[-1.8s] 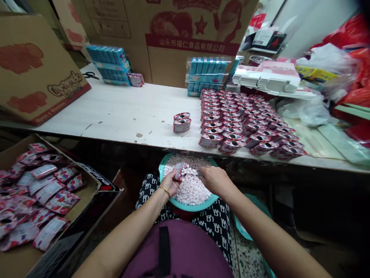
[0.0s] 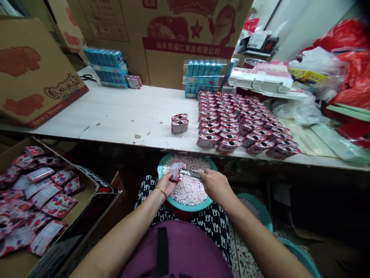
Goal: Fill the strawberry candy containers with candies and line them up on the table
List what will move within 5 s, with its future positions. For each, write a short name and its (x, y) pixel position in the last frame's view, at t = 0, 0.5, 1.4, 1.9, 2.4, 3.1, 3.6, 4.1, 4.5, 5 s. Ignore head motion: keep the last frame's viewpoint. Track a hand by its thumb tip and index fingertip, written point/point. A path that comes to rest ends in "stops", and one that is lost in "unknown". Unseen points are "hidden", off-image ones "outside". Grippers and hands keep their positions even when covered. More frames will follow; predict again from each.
metal candy scoop: (192, 174) (197, 173) (175, 125) (187, 158) (196, 185) (195, 176) (189, 171) (188, 182) (190, 174) (185, 169)
strawberry candy container: (176, 171) (169, 166) (181, 135) (181, 132) stops
strawberry candy container: hidden hidden hidden hidden (29, 222) (174, 173) (177, 173) (166, 173) (173, 173) (173, 172)
left hand: (173, 170)/(175, 168) (165, 167)/(166, 165) (141, 150)/(143, 147) (74, 224)/(74, 208) (47, 211)/(33, 201) (172, 163)/(169, 163) (178, 165)/(172, 163) (164, 164)/(162, 164) (173, 164)/(169, 163) (169, 164)/(168, 165)
right hand: (202, 179)/(198, 175) (207, 180)/(204, 173) (184, 133)/(178, 127) unknown

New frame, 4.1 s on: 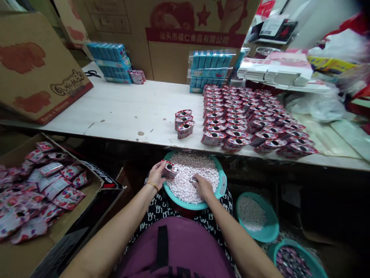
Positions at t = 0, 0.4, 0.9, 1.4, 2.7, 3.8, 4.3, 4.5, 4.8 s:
metal candy scoop: (191, 181) (194, 173) (189, 168) (196, 161) (181, 147) (193, 180) (199, 175) (197, 175) (194, 173)
strawberry candy container: (169, 171) (177, 171) (177, 170) (177, 167) (186, 136) stops
strawberry candy container: hidden hidden hidden hidden hidden hidden (169, 169) (180, 170) (184, 172)
left hand: (167, 162)/(165, 162) (176, 162)/(172, 161) (172, 162)/(171, 163) (169, 161)/(172, 163) (102, 164)/(98, 160) unknown
right hand: (194, 184)/(194, 179) (203, 178)/(200, 173) (199, 170)/(198, 172) (205, 167)/(203, 160) (195, 154)/(191, 147) (195, 183)/(194, 179) (207, 182)/(204, 176) (208, 180)/(205, 175) (205, 176)/(205, 178)

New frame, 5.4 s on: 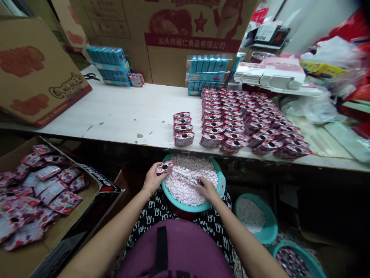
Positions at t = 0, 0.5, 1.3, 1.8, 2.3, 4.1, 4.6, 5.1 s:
metal candy scoop: (190, 178) (193, 175) (212, 164) (206, 170) (170, 106) (196, 186) (197, 191) (195, 188)
strawberry candy container: (164, 168) (179, 174) (187, 143) (187, 140) (187, 137) (196, 108) stops
left hand: (169, 173)/(165, 165) (177, 179)/(181, 169) (186, 150)/(185, 139) (187, 145)/(191, 120) (189, 139)/(191, 120) unknown
right hand: (197, 185)/(195, 180) (201, 179)/(201, 179) (227, 176)/(222, 167) (219, 179)/(213, 172) (178, 110)/(176, 110) (198, 190)/(197, 187) (194, 190)/(195, 187) (194, 191)/(195, 188)

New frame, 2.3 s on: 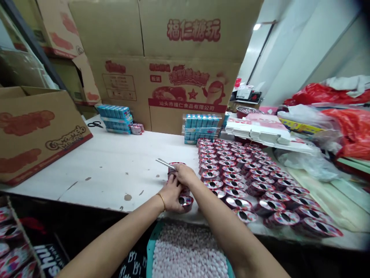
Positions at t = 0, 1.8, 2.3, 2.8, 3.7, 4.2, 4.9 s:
metal candy scoop: (166, 164) outside outside outside outside outside (195, 274)
strawberry candy container: (184, 203) (193, 160) stops
strawberry candy container: hidden hidden hidden outside (174, 261) (163, 258) (161, 260)
right hand: (174, 169)/(172, 167) outside outside outside outside outside outside/(203, 276)

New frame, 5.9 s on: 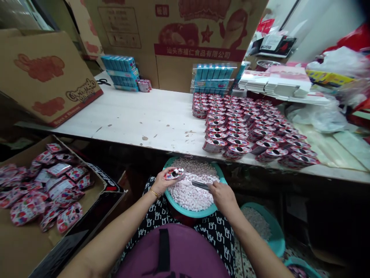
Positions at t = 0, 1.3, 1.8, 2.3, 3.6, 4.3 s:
metal candy scoop: (201, 185) (210, 193) (196, 189) (197, 184) (195, 184) (193, 180)
strawberry candy container: (175, 175) (199, 119) stops
left hand: (180, 180)/(177, 170) (106, 147)/(96, 140) (85, 208)/(80, 205) unknown
right hand: (211, 191)/(208, 187) (220, 197)/(215, 193) (194, 190)/(194, 186) (202, 189)/(200, 183) (197, 191)/(195, 185) (204, 184)/(201, 181)

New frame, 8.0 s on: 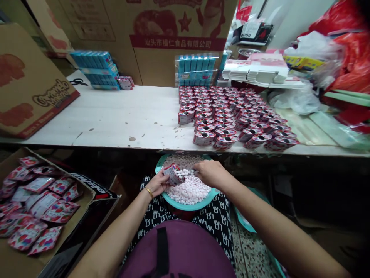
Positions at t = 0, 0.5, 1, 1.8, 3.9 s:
metal candy scoop: (190, 170) (203, 179) (186, 174) (184, 173) (186, 178)
strawberry candy container: (173, 175) (163, 173) (158, 173) (169, 174) (185, 122)
left hand: (170, 176)/(171, 168) (161, 178)/(161, 168) (159, 179)/(157, 169) (169, 180)/(168, 171) (70, 206)/(64, 193)
right hand: (198, 174)/(196, 173) (209, 180)/(206, 177) (193, 180)/(191, 176) (194, 177)/(191, 174) (191, 184)/(191, 180)

